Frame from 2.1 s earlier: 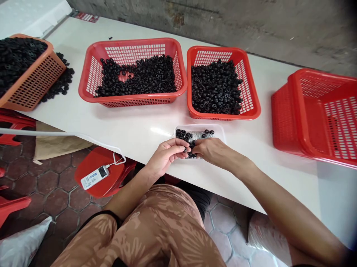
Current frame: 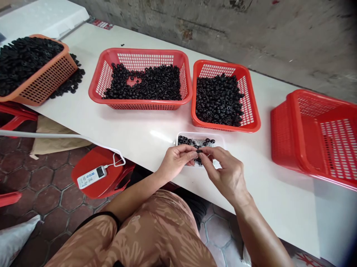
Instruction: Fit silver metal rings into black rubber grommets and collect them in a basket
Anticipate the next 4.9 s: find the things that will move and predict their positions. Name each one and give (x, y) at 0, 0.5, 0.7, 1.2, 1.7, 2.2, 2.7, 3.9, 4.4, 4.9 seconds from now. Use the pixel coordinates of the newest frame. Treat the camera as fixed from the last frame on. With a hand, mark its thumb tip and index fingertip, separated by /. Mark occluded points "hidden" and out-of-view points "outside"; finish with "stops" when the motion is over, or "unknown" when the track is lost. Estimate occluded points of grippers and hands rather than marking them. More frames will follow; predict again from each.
black rubber grommet: (198, 151) (197, 155) (196, 154) (195, 148) (196, 151) (195, 151) (192, 147) hidden (199, 155) (201, 157)
left hand: (201, 152)/(199, 152) (200, 158)/(197, 145) (199, 157)/(196, 146) (197, 151)/(195, 142) (199, 152)/(197, 144) (198, 153)/(194, 146) (197, 151)/(192, 143) (204, 154)/(201, 159) (201, 156)/(204, 159) (203, 157)/(207, 162)
right hand: (202, 155)/(199, 151) (202, 155)/(199, 156) (201, 155)/(198, 156) (197, 150)/(194, 151) (198, 150)/(197, 153) (197, 152)/(196, 154) (196, 151)/(191, 148) (196, 154)/(195, 148) (195, 157)/(194, 148) (195, 158)/(194, 148)

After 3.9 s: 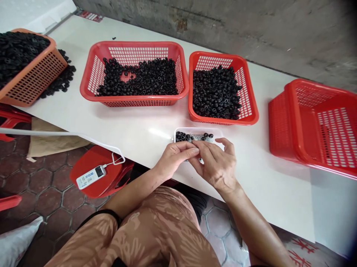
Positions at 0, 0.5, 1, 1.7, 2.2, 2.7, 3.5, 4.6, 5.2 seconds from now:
black rubber grommet: hidden (197, 150) (199, 152) (200, 153) (202, 156) (200, 155) hidden hidden hidden
left hand: (201, 149)/(199, 154) (198, 151)/(202, 154) (201, 152)/(205, 157) (203, 151)/(202, 165) (207, 159)/(205, 158) (204, 156)/(204, 159) (187, 146)/(187, 142) (191, 152)/(193, 148) (188, 151)/(189, 147)
right hand: (194, 149)/(193, 143) (193, 152)/(192, 143) (193, 153)/(192, 143) (195, 159)/(196, 145) (193, 157)/(195, 145) (191, 161)/(194, 144) (232, 98)/(249, 75) (193, 145)/(191, 151) (193, 132)/(194, 138)

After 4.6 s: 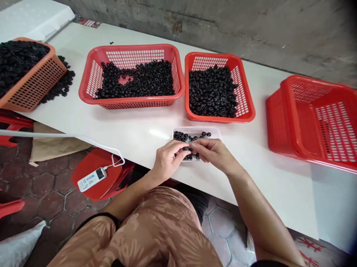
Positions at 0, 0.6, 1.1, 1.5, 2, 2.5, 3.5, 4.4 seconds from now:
black rubber grommet: (187, 148) (185, 148) (186, 147) (185, 146) (182, 142) (188, 146) (184, 148) (188, 148)
left hand: (189, 151)/(191, 147) (186, 150)/(187, 147) (188, 148)/(183, 145) (185, 146)/(183, 144) (187, 150)/(181, 139) (191, 146)/(186, 143) (184, 149)/(185, 145) (191, 148)/(189, 151)
right hand: (191, 144)/(189, 150) (191, 131)/(192, 137) (193, 147)/(187, 144) (193, 150)/(188, 144) (196, 151)/(182, 145) (192, 159)/(186, 143) (191, 154)/(190, 157) (193, 151)/(185, 146)

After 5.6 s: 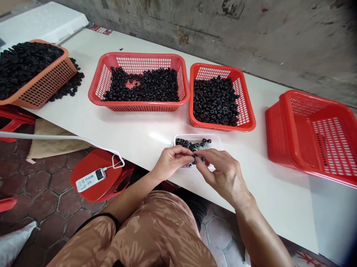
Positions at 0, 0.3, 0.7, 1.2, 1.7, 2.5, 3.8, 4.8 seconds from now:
left hand: (198, 160)/(193, 157) (194, 159)/(193, 146) (191, 161)/(194, 146) (196, 157)/(188, 145) (197, 155)/(196, 155) (197, 158)/(197, 162) (207, 160)/(200, 165) (191, 153)/(192, 149)
right hand: (198, 157)/(194, 155) (201, 156)/(196, 157) (197, 157)/(193, 160) (193, 158)/(188, 150) (190, 156)/(192, 148) (191, 159)/(190, 151) (194, 163)/(192, 153) (237, 134)/(234, 133)

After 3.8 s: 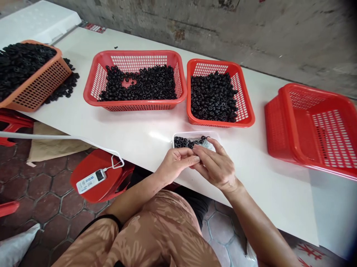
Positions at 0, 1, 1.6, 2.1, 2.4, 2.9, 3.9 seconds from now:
left hand: (206, 157)/(198, 163) (189, 151)/(190, 147) (207, 142)/(207, 144) (206, 139)/(211, 142) (219, 130)/(218, 134) (209, 128)/(207, 128) (208, 135)/(211, 134)
right hand: (192, 161)/(190, 151) (236, 130)/(233, 129) (229, 135)/(223, 136) (236, 136)/(230, 135) (213, 144)/(209, 146) (203, 147)/(202, 148) (212, 133)/(214, 131)

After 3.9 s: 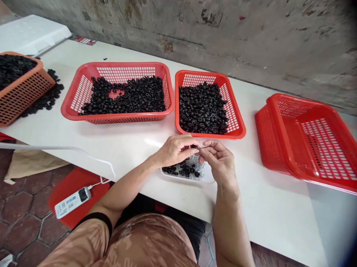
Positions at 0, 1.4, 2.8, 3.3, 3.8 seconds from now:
left hand: (198, 150)/(201, 149) (195, 145)/(205, 139) (201, 150)/(201, 149) (196, 147)/(196, 146) (199, 148)/(196, 146)
right hand: (201, 149)/(204, 145) (202, 148)/(199, 149) (201, 155)/(199, 157) (199, 162)/(199, 167) (201, 162)/(201, 168)

